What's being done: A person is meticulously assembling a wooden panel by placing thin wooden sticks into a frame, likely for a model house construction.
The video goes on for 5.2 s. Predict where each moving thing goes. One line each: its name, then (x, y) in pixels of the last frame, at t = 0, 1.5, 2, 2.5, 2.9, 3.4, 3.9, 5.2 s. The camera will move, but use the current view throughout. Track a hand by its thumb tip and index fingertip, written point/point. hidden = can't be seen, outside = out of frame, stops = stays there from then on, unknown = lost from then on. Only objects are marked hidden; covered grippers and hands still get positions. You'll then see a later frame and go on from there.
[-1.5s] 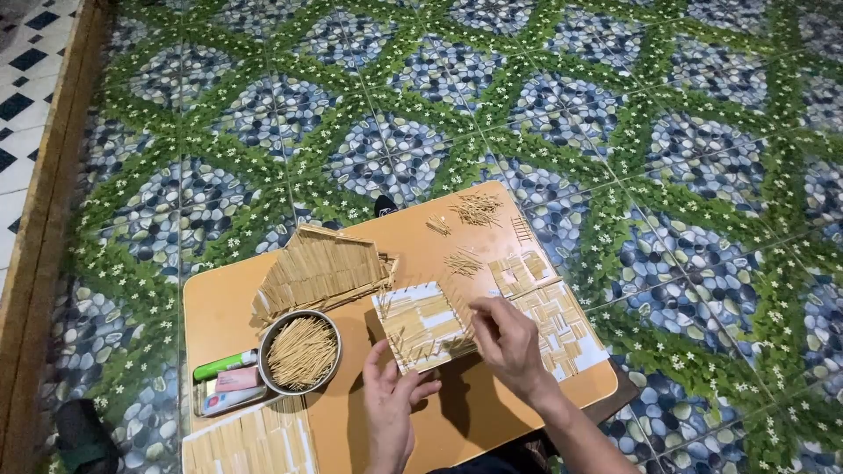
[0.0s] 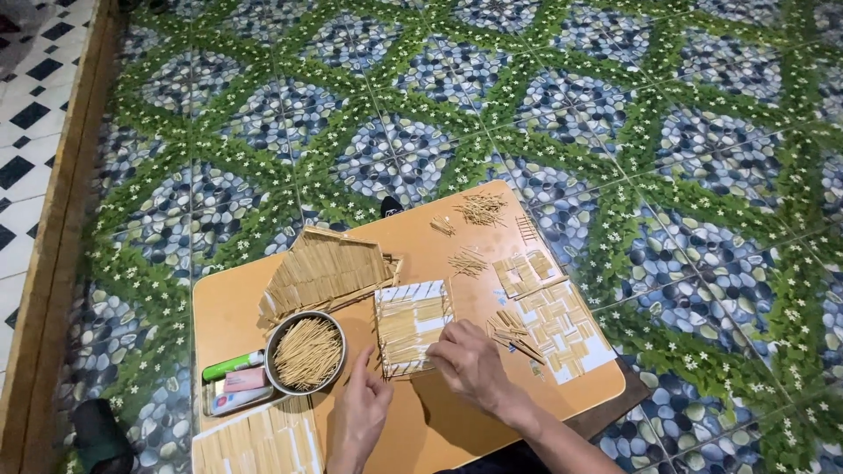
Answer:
left hand: (385, 391)/(373, 349) (388, 372)/(388, 362) (391, 374)/(393, 367) stops
right hand: (430, 353)/(431, 355) (425, 355)/(414, 350) (425, 354)/(413, 346) (425, 352)/(427, 356) (437, 353)/(438, 359) (432, 354)/(432, 360) (427, 352)/(426, 361) (419, 371)/(426, 378)

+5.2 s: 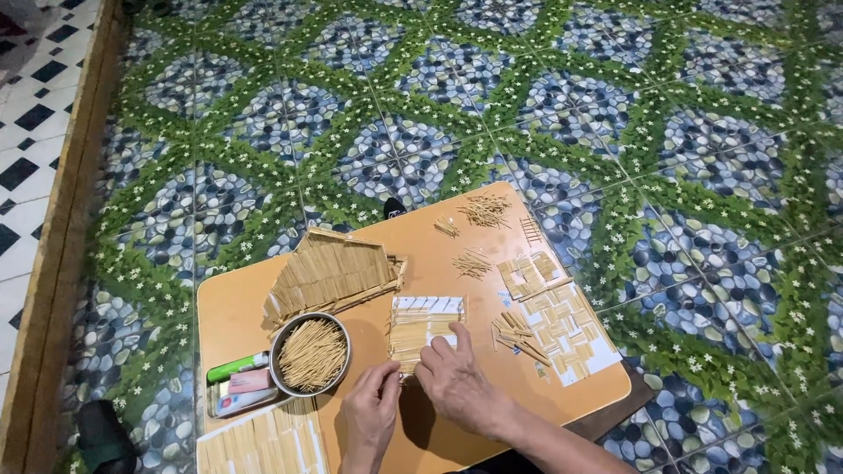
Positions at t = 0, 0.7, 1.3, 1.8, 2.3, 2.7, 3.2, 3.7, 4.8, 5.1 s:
left hand: (396, 378)/(396, 365) (398, 382)/(396, 367) (397, 381)/(393, 368) (396, 382)/(393, 367) (397, 381)/(394, 365) (396, 382)/(394, 366) (397, 382)/(389, 366) (399, 388)/(395, 361) (420, 379)/(403, 360) (414, 384)/(406, 360)
right hand: (424, 371)/(430, 378) (418, 370)/(423, 377) (414, 369)/(414, 370) (415, 370)/(415, 372) (418, 372)/(413, 370) (418, 371)/(415, 371) (418, 370)/(413, 368) (418, 369)/(406, 356) (426, 369)/(407, 352) (436, 363)/(418, 344)

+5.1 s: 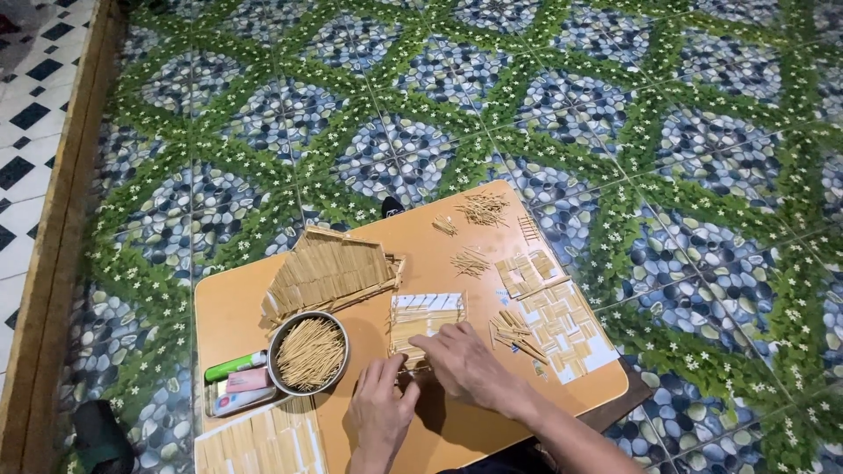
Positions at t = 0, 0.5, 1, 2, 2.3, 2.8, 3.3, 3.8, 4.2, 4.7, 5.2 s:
left hand: (411, 383)/(403, 358) (416, 374)/(416, 360) (413, 367)/(414, 357) (418, 369)/(416, 360) (419, 369)/(417, 360) (420, 368)/(419, 360) (421, 369)/(420, 362) (421, 370)/(422, 362) (421, 370)/(422, 363) (406, 382)/(409, 358) (401, 387)/(407, 369)
right hand: (433, 361)/(415, 343) (450, 389)/(447, 370) (431, 371)/(437, 366) (430, 361)/(430, 366) (431, 365)/(434, 370) (432, 366)/(430, 360) stops

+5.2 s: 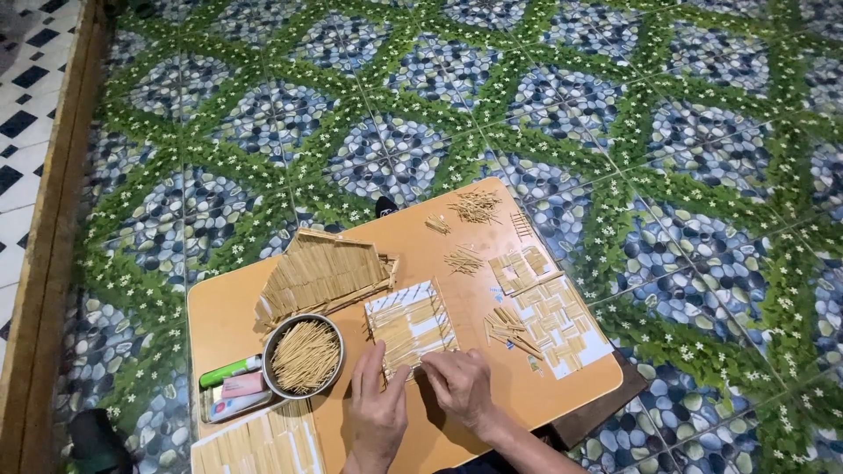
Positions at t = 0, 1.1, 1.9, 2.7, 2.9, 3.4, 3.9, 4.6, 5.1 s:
square stick panel with railings: (411, 327) (412, 328) (419, 323) (408, 312) (406, 306) (404, 302) (401, 293) (407, 289) (409, 292)
left hand: (398, 386)/(405, 369) (379, 380)/(369, 358) (376, 336)/(393, 332) (380, 320)/(396, 328) (377, 316)/(392, 329) (372, 312)/(384, 325) (364, 313)/(399, 305) (376, 316)/(387, 319) (382, 323)/(385, 316)
right hand: (427, 365)/(425, 361) (413, 367)/(408, 367) (426, 353)/(430, 356) (434, 345)/(436, 337) (435, 336)/(440, 332) (431, 333)/(438, 330) (432, 326)/(434, 327) (445, 322)/(441, 325) (455, 321)/(446, 316)

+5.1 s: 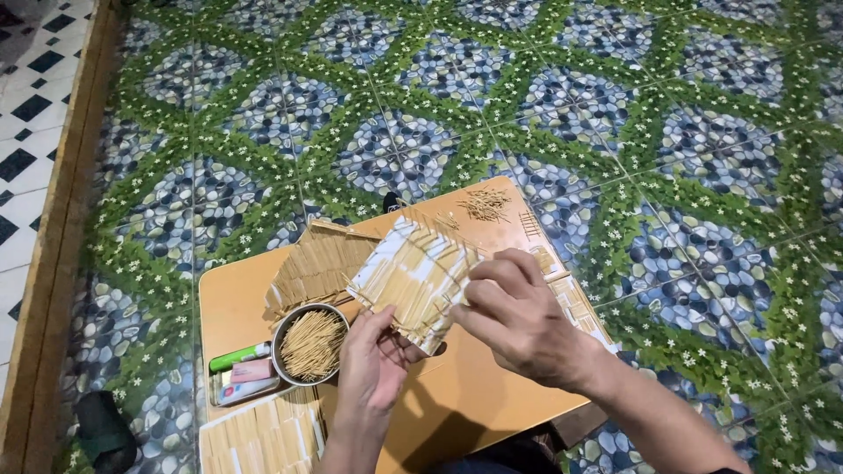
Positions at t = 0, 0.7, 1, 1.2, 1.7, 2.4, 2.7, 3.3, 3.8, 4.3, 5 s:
square stick panel with railings: (415, 283) (383, 285) (385, 289) (384, 291) (385, 295) stops
thin wooden stick: hidden hidden hidden hidden hidden hidden hidden (426, 307) (427, 323) stops
left hand: (387, 313)/(390, 306) (375, 319)/(373, 322) (375, 320)/(377, 330) (378, 322)/(380, 332) (380, 327)/(385, 332) (392, 333)/(386, 301) (389, 329)/(383, 302) (386, 333)/(377, 312) (388, 336)/(377, 302) (385, 338)/(377, 322) (385, 339)/(378, 347)
right hand: (463, 313)/(453, 308) (455, 337)/(452, 331) (422, 318)/(424, 309) (423, 321)/(421, 312) (428, 319)/(432, 323) (409, 355)/(434, 322) (404, 345)/(432, 322) (451, 319)/(434, 306) (441, 326)/(441, 329) (437, 328)/(434, 325) (443, 332)/(439, 333)

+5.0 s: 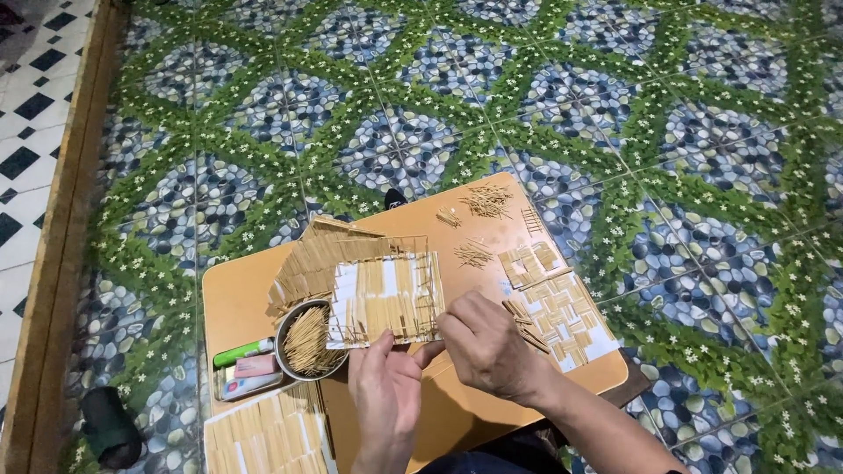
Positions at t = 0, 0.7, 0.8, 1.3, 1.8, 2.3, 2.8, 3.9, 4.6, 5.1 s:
square stick panel with railings: (386, 299) (384, 298) (384, 298) (381, 296) (383, 295) (387, 296) (381, 299) (425, 320) (435, 331) (439, 332)
thin wooden stick: (429, 321) (428, 323) (428, 323) (437, 308) (451, 316) (458, 307) (452, 329) (462, 339) (462, 343) (460, 347)
left hand: (386, 336)/(379, 344) (378, 333)/(380, 339) (376, 334)/(379, 339) (374, 332)/(374, 322) (378, 333)/(375, 309) (380, 334)/(381, 331) (378, 341)/(372, 322) (397, 348)/(407, 316) (407, 349)/(421, 323) (412, 350)/(426, 324)
right hand: (444, 328)/(440, 329) (439, 330)/(447, 334) (436, 330)/(451, 338) (463, 320)/(450, 311) (471, 322)/(464, 318) (482, 316)/(471, 307) (478, 342)/(466, 333) (486, 330)/(473, 331) (485, 331)/(472, 337) (481, 333)/(472, 340)

